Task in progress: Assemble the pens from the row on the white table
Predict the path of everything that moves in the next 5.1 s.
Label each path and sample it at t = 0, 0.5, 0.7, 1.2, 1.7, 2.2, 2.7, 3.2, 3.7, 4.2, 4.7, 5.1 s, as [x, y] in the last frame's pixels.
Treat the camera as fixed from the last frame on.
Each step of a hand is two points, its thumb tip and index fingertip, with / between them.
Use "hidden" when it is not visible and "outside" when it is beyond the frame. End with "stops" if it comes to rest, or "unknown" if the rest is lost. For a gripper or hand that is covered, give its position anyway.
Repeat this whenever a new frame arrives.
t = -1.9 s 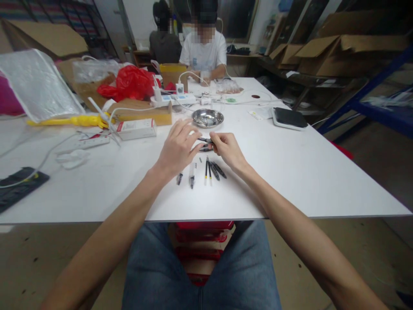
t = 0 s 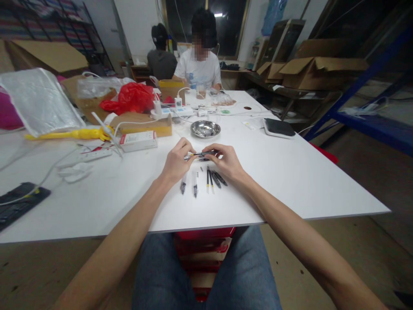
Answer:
black capped gel pen: [199, 155] [200, 154] [201, 155] [200, 154] [197, 151] [198, 155] [196, 155] [197, 156] [196, 156] [197, 158] [191, 151] [190, 149]
right hand: [205, 155]/[202, 153] [211, 146]/[214, 160] [211, 146]/[213, 161] [209, 149]/[213, 163] [206, 152]/[203, 152] [209, 155]/[204, 154] [207, 157]/[203, 157] [206, 157]/[203, 156] [208, 155]/[206, 159] [206, 154]/[204, 158] [211, 150]/[208, 143] [212, 151]/[208, 145]

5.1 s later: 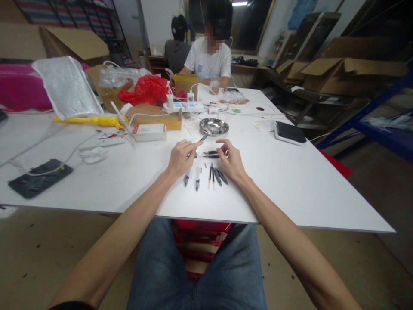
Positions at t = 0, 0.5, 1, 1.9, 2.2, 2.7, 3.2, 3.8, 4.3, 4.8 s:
black capped gel pen: [197, 145] [198, 147] [194, 146] [177, 173] [186, 150] [208, 143] [204, 146] stops
clear pen barrel: [187, 177] [187, 177] [187, 177] [187, 177] [187, 177] [187, 177] [187, 177] [188, 153] [202, 150] [200, 150]
left hand: [197, 147]/[203, 144] [198, 150]/[203, 151] [194, 154]/[198, 154] [177, 175]/[181, 177] [181, 157]/[185, 157] [203, 146]/[208, 145] [189, 157]/[189, 161] [191, 154]/[187, 157] [206, 146]/[203, 150] [204, 148]/[201, 151]
right hand: [218, 149]/[215, 143] [218, 150]/[214, 138] [220, 151]/[216, 137] [215, 158]/[209, 158] [220, 153]/[214, 149] [229, 148]/[225, 139] [218, 154]/[219, 158] [209, 163]/[217, 169] [212, 162]/[214, 166] [209, 161]/[214, 164]

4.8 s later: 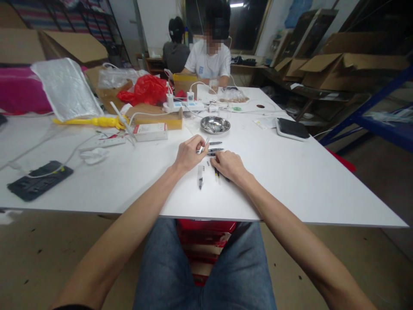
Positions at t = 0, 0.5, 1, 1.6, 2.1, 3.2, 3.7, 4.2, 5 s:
black ink refill: [216, 174] [211, 169] [212, 168] [216, 166] [216, 165] [213, 158] [221, 146] [229, 135] [211, 145]
left hand: [206, 145]/[203, 148] [205, 146]/[201, 149] [205, 146]/[201, 149] [203, 144]/[200, 146] [203, 145]/[200, 148] [209, 151]/[207, 151] [210, 151]/[212, 148] [209, 152]/[212, 150] [208, 149]/[208, 154]
right hand: [212, 158]/[217, 162] [213, 157]/[217, 158] [213, 158]/[218, 161] [214, 157]/[217, 161] [214, 157]/[217, 161] [214, 159]/[218, 162] [225, 143]/[224, 148] [236, 132]/[237, 139] [212, 152]/[214, 157]

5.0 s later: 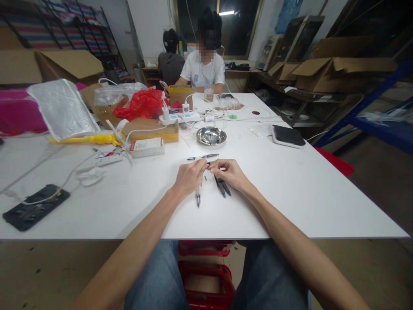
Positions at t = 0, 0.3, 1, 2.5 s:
clear pen barrel: [197, 170] [194, 168] [189, 167] [193, 169]
small pen end plug: [205, 177] [206, 177] [209, 166] [210, 165]
right hand: [209, 170]/[211, 173] [206, 181]/[204, 176] [211, 168]/[210, 169] [215, 163]/[213, 164]

